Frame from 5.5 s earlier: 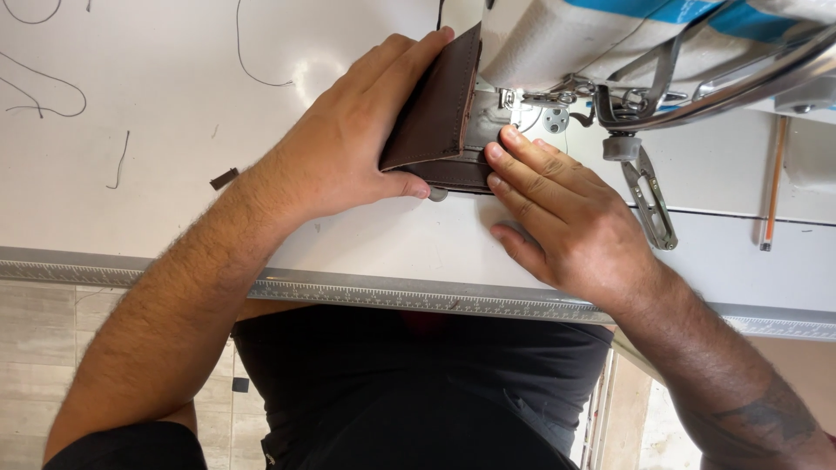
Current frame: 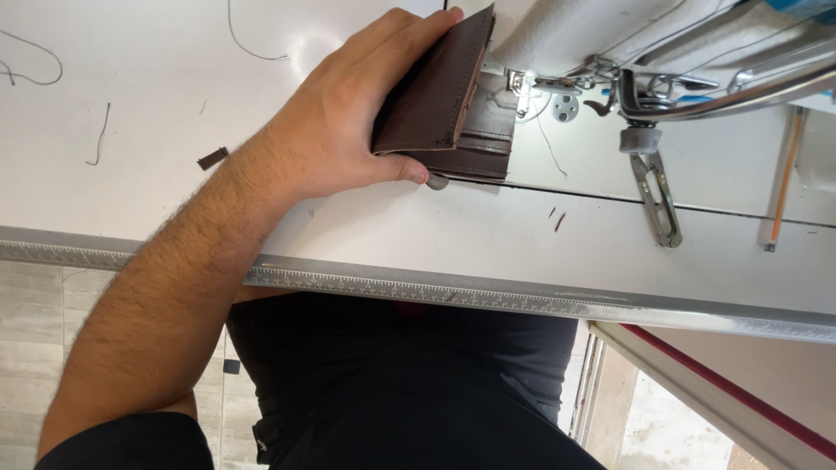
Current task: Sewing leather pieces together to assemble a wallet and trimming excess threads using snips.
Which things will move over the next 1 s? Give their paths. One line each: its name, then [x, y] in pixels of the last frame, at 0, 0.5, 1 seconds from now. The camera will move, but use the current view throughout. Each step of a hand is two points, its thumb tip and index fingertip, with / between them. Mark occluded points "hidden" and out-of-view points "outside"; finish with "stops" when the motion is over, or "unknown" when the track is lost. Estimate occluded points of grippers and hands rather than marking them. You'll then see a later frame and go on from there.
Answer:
left hand: [447, 184]/[453, 17] [437, 182]/[454, 19] [426, 186]/[448, 13]

